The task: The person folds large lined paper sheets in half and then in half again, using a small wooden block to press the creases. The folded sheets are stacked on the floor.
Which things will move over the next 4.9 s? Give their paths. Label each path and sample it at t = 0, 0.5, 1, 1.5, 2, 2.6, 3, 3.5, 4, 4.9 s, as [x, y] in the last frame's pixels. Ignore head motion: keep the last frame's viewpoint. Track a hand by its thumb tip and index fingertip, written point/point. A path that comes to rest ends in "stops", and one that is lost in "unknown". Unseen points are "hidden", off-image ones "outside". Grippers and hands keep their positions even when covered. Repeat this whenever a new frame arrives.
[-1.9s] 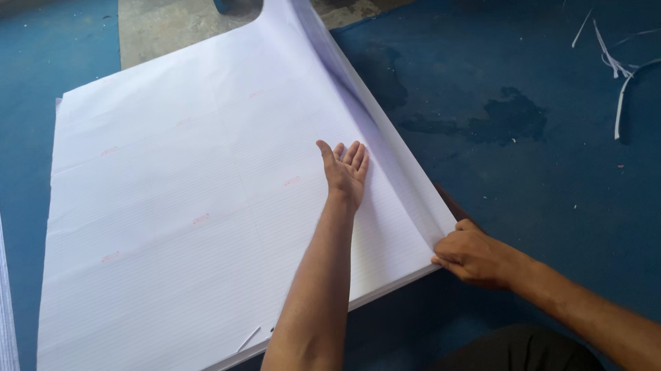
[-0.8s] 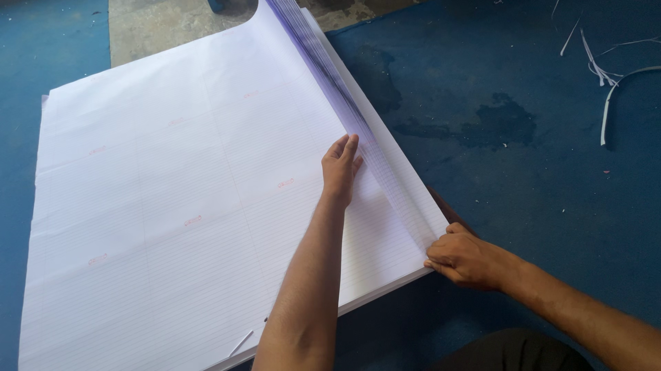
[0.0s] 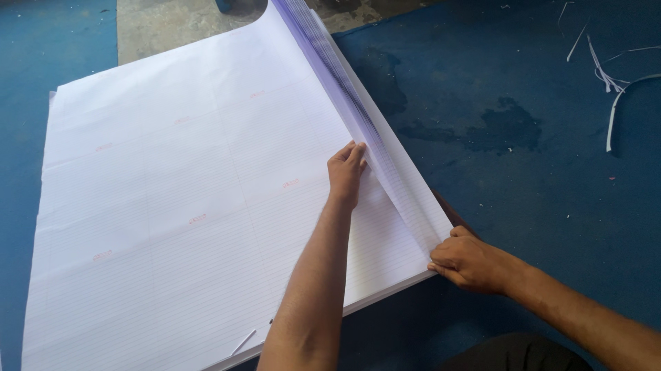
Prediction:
left hand: [361, 145]/[369, 146] [362, 147]/[351, 140] [359, 139]/[368, 144] [369, 142]/[361, 139] [368, 144]/[365, 140] [366, 146]/[369, 140] [374, 143]/[369, 139] [374, 145]/[366, 140] [372, 158]/[344, 124] [377, 145]/[368, 139]

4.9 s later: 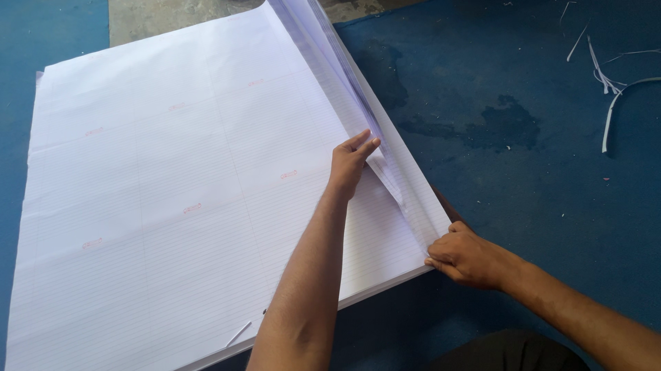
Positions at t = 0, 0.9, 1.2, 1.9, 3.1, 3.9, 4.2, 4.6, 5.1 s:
left hand: [379, 140]/[370, 133] [377, 141]/[374, 138] [376, 143]/[376, 148] [372, 144]/[370, 153] [373, 134]/[374, 140] [363, 139]/[371, 148] [359, 138]/[368, 145] [360, 133]/[366, 138] [355, 128]/[336, 124]
right hand: [424, 266]/[446, 274] [425, 266]/[448, 275] [425, 266]/[447, 274] [424, 266]/[446, 275] [425, 267]/[441, 273] [428, 266]/[458, 266] [415, 197]/[422, 197] [392, 205]/[399, 183] [397, 198]/[405, 182]

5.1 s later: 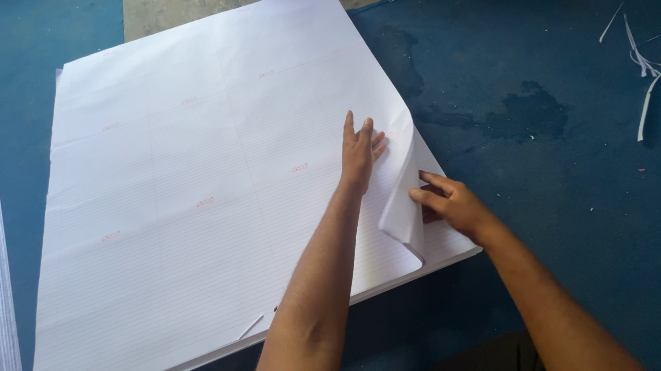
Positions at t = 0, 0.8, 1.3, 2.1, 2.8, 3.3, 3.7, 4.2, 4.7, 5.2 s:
bunch of large lined paper sheets: [236, 173] [240, 170] [243, 165] [245, 164] [246, 160] [247, 163] [247, 161] [247, 161] [249, 160] [251, 165]
left hand: [367, 119]/[347, 115] [365, 132]/[394, 130] [452, 259]/[484, 275] [264, 296]/[278, 286] [245, 321]/[246, 311] [234, 308]/[240, 309] [256, 314]/[243, 312] [260, 316]/[244, 311] [148, 324]/[161, 319] [41, 366]/[50, 361]
right hand: [412, 192]/[421, 175] [455, 206]/[454, 199] [464, 202]/[456, 193] [470, 196]/[465, 185] [467, 200]/[470, 189] [464, 201]/[468, 190] [464, 202]/[470, 190] [464, 202]/[470, 188] [465, 201]/[473, 190] [469, 202]/[474, 192]

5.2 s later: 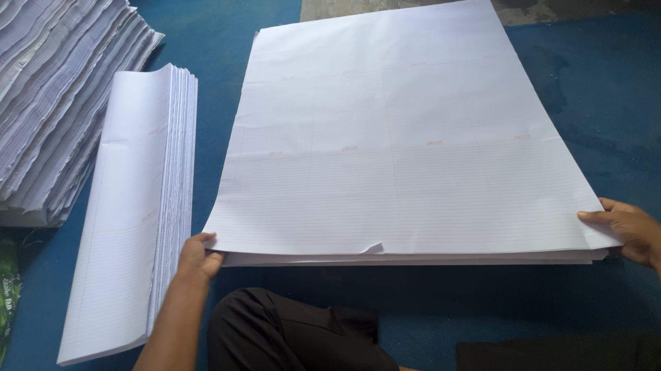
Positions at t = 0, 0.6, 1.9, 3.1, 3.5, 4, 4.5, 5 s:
bunch of large lined paper sheets: [390, 132] [394, 128] [389, 129] [383, 135] [375, 116] [362, 20] outside outside
left hand: [212, 233]/[211, 235] [233, 174]/[229, 184] [267, 75]/[261, 73] [277, 38]/[277, 43] outside outside outside outside
right hand: [581, 213]/[586, 210] [555, 162]/[573, 162] [482, 60]/[496, 50] [461, 11]/[465, 23] outside outside outside outside

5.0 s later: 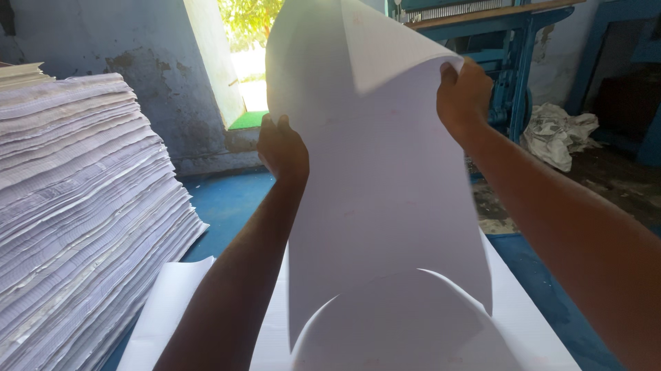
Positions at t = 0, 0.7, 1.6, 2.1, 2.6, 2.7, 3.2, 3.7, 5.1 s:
bunch of large lined paper sheets: [380, 196] [378, 204] [392, 332] [402, 335] [404, 331] [406, 328] [407, 326] [404, 322] [429, 314]
left hand: [282, 117]/[276, 119] [265, 85]/[264, 92] [293, 206]/[291, 206] [302, 227]/[299, 228] [289, 245]/[286, 249] [286, 253]/[281, 256] [264, 287]/[257, 298] [256, 309]/[251, 308] [296, 322]/[293, 322]
right hand: [446, 61]/[450, 66] [468, 23]/[484, 21] [450, 179]/[461, 175] [466, 202]/[476, 200] [493, 226]/[503, 224] [498, 233]/[508, 234] [528, 263]/[534, 269] [548, 299]/[556, 304] [511, 268]/[520, 274]

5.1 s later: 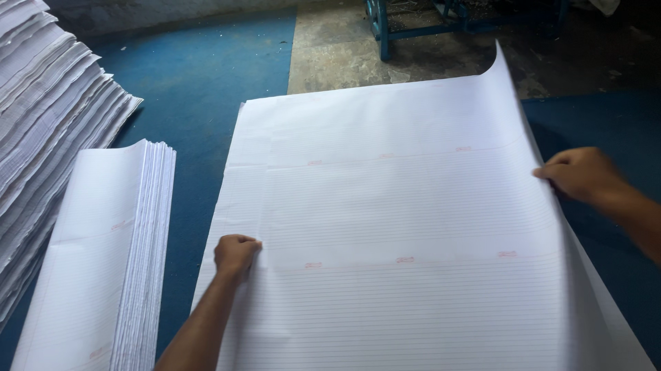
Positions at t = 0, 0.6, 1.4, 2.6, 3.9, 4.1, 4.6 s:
bunch of large lined paper sheets: [423, 232] [423, 248] [397, 242] [386, 248] [367, 245] stops
left hand: [259, 245]/[255, 245] [273, 251]/[271, 250] [282, 246]/[288, 247] [301, 243]/[285, 238] [282, 239]/[272, 236] [280, 239]/[273, 236] [276, 238]/[274, 235]
right hand: [537, 173]/[546, 180] [414, 216]/[418, 218] [331, 246]/[334, 249] [318, 252]/[325, 256] [430, 226]/[443, 202] [429, 228]/[442, 202] [427, 231]/[441, 204]

